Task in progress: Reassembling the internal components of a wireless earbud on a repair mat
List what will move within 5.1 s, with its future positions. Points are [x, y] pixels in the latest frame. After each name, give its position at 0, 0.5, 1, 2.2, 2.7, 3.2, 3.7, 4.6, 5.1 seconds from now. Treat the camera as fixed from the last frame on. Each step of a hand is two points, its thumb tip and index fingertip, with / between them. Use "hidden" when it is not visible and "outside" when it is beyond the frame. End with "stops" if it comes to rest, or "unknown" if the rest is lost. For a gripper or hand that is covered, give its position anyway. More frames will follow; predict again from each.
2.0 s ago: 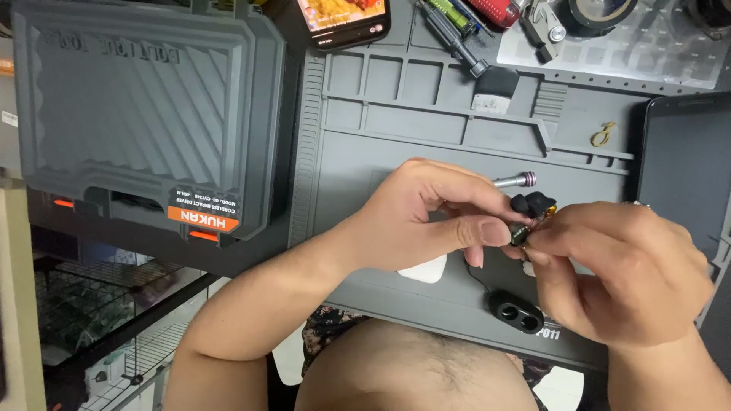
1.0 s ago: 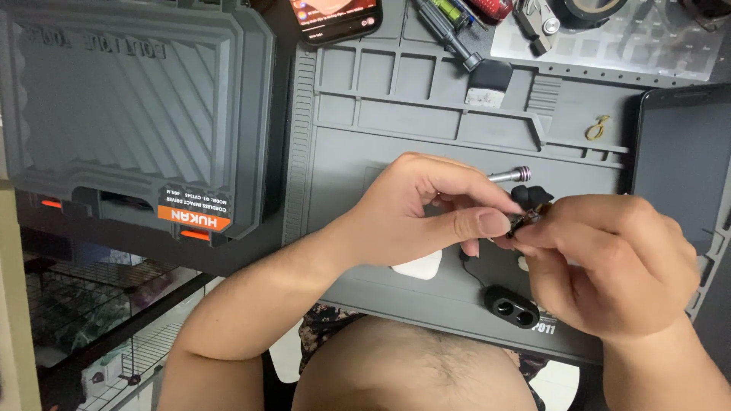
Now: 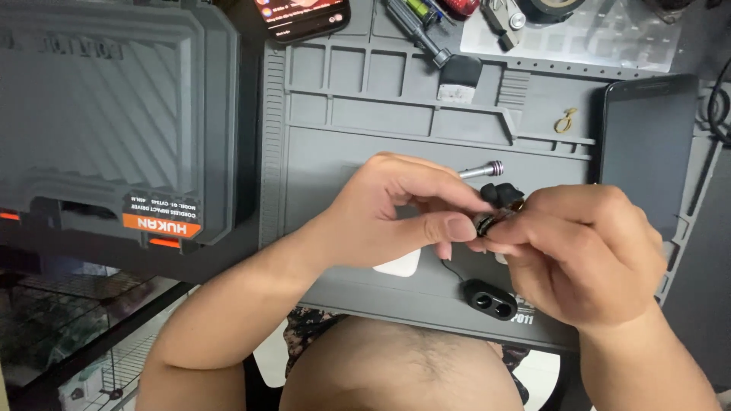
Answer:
black earbud body with wired battery and circuit board: [503, 201] [503, 202] [502, 201] [505, 217] [504, 216] [503, 211] [509, 218] [513, 213] [511, 219]
round dark earbud shell cap: [483, 225] [485, 227] [484, 224] [483, 243] [483, 246] [484, 239] [486, 248] [481, 236] [480, 241]
left hand: [471, 228]/[488, 213] [474, 232]/[490, 217] [472, 227]/[486, 211] [471, 245]/[489, 234] [473, 245]/[488, 236] [473, 241]/[489, 228] [469, 244]/[490, 238] [477, 251]/[493, 226] [473, 254]/[488, 230]
right hand: [509, 225]/[499, 227] [509, 228]/[505, 227] [510, 219]/[503, 228] [494, 258]/[515, 251] [498, 251]/[507, 239] [516, 225]/[510, 236] [502, 254]/[524, 239] [498, 215]/[518, 230] [502, 234]/[508, 240]

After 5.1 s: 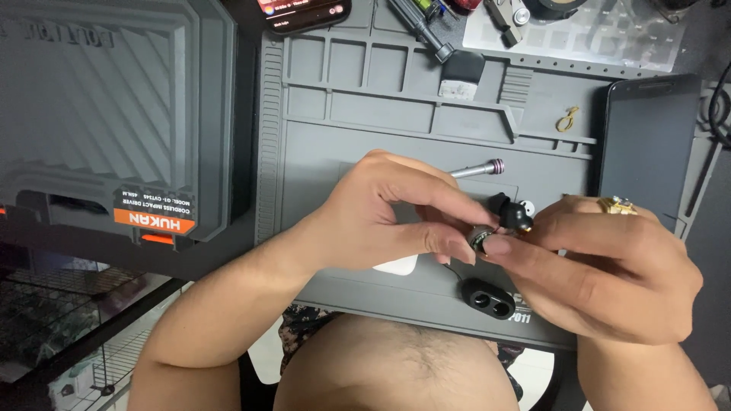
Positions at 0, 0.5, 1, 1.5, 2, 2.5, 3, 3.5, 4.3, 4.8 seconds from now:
black earbud body with wired battery and circuit board: [511, 217] [513, 219] [568, 186] [490, 206] [482, 220] [481, 223] [486, 233] [485, 234] [481, 233] [479, 221]
round dark earbud shell cap: [479, 239] [477, 240] [443, 198] hidden hidden hidden hidden hidden hidden hidden
left hand: [471, 252]/[487, 227] [471, 261]/[489, 232] [438, 210]/[441, 194] [487, 236]/[504, 192] [472, 234]/[495, 216] [470, 233]/[506, 224] [475, 242]/[481, 252] [472, 238]/[477, 259] [483, 246]/[473, 261] [469, 221]/[428, 238]
right hand: [500, 232]/[507, 238] [501, 232]/[516, 237] [599, 184]/[608, 167] [514, 224]/[522, 218] [506, 257]/[519, 224] [528, 259]/[501, 223] [502, 237]/[495, 210] [497, 237]/[506, 228] [487, 239]/[496, 235] [495, 213]/[495, 200]

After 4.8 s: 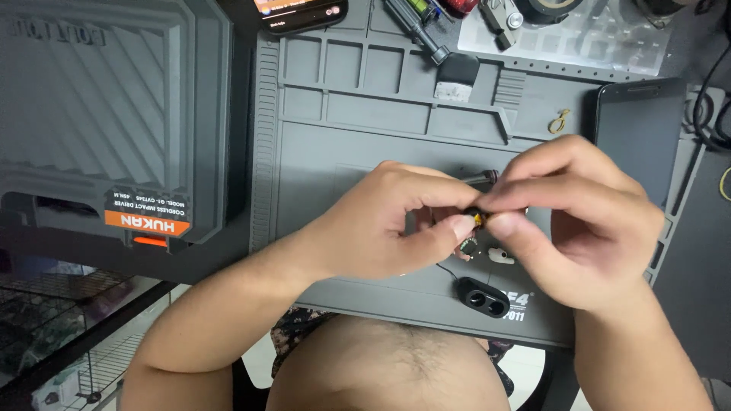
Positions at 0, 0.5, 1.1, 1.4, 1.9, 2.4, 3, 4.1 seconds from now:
black earbud body with wired battery and circuit board: [476, 219] [470, 210] [475, 212] [477, 213] [478, 216] [486, 220] [487, 225] [483, 245]
left hand: [466, 219]/[426, 236] [464, 205]/[498, 214] [467, 210]/[497, 219] [467, 212]/[496, 219] [470, 225]/[496, 213] [479, 229]/[501, 211] [482, 237]/[503, 204] [478, 248]/[491, 223]
right hand: [491, 211]/[491, 198] [476, 242]/[496, 242] [497, 250]/[505, 233] [523, 199]/[517, 215] [511, 230]/[506, 222] [498, 243]/[522, 227] [502, 228]/[513, 216] [482, 248]/[513, 234]

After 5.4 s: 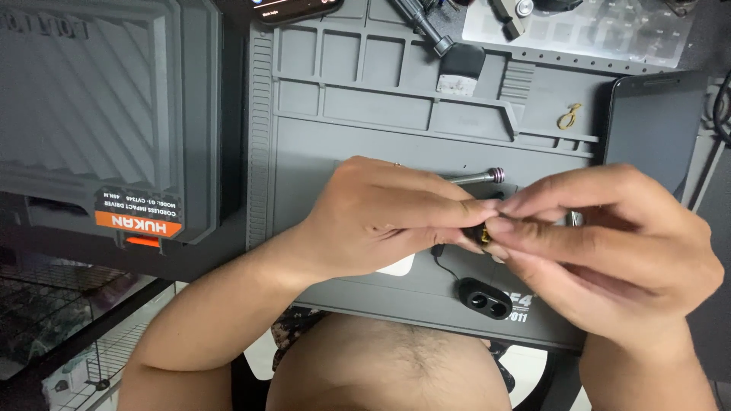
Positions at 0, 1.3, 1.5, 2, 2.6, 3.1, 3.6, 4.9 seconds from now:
black earbud body with wired battery and circuit board: [480, 234] [485, 206] [498, 221] [491, 234] [490, 234] [490, 220] [495, 213] [495, 209]
left hand: [469, 226]/[486, 212] [447, 186]/[478, 184] [477, 229]/[490, 196] [485, 233]/[507, 211] [463, 208]/[499, 210] [477, 222]/[488, 201] [471, 224]/[480, 205] [466, 222]/[461, 210]
right hand: [499, 233]/[508, 221] [494, 211]/[505, 185] [512, 231]/[529, 204] [502, 244]/[518, 231] [503, 236]/[519, 226] [503, 222]/[512, 206] [520, 213]/[509, 194] [526, 212]/[517, 190]

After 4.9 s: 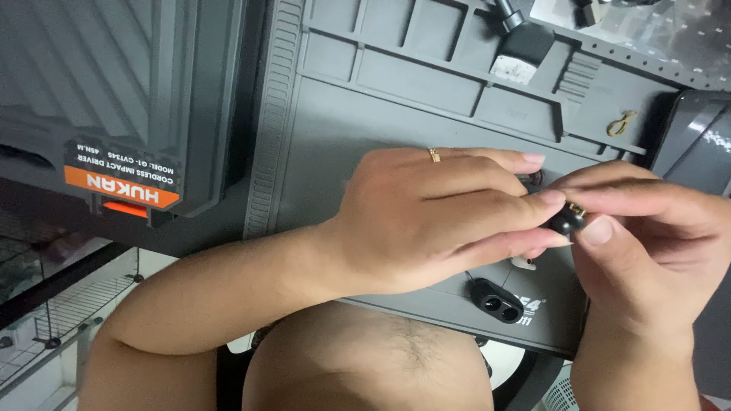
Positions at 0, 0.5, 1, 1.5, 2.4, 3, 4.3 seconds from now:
black earbud body with wired battery and circuit board: [567, 218] [555, 193] [581, 210] [581, 220] [573, 213] [571, 217] [566, 228]
left hand: [549, 233]/[543, 218] [550, 201]/[528, 196] [554, 221]/[584, 192] [570, 242]/[592, 203] [560, 201]/[572, 197] [544, 208]/[567, 201] [537, 211]/[561, 210]
right hand: [587, 223]/[579, 196] [573, 197]/[574, 176] [596, 215]/[604, 192] [585, 225]/[601, 201] [586, 207]/[585, 195] [585, 211]/[582, 201] [587, 215]/[582, 212]

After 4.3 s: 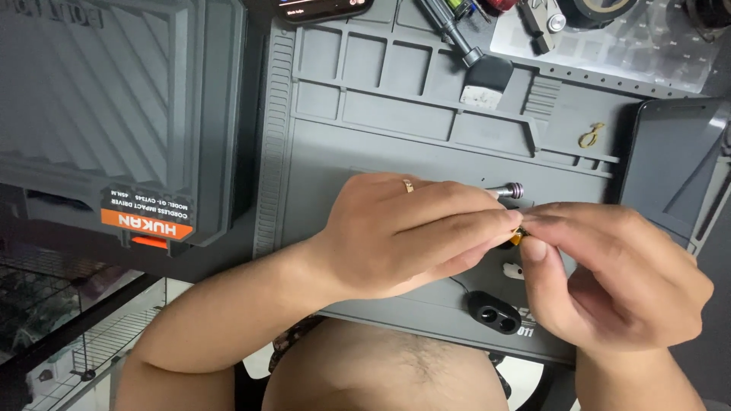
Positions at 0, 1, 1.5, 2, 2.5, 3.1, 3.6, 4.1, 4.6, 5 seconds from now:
black earbud body with wired battery and circuit board: [517, 236] [525, 238] [526, 235] [521, 236] [538, 247] [530, 254] [537, 250] [528, 241] [521, 241] [514, 243]
left hand: [485, 222]/[507, 220] [502, 233]/[512, 222] [511, 239]/[507, 224] [493, 237]/[504, 229] [516, 255]/[518, 236] [489, 270]/[506, 251] [537, 280]/[533, 208] [511, 254]/[521, 223] [508, 250]/[518, 219] [500, 253]/[509, 223]
right hand: [538, 223]/[535, 221] [524, 235]/[534, 219] [530, 237]/[530, 219] [528, 233]/[527, 216] [546, 251]/[542, 229] [533, 253]/[527, 237] [553, 252]/[567, 231] [537, 240]/[555, 234] [531, 261]/[554, 249] [515, 261]/[542, 258]

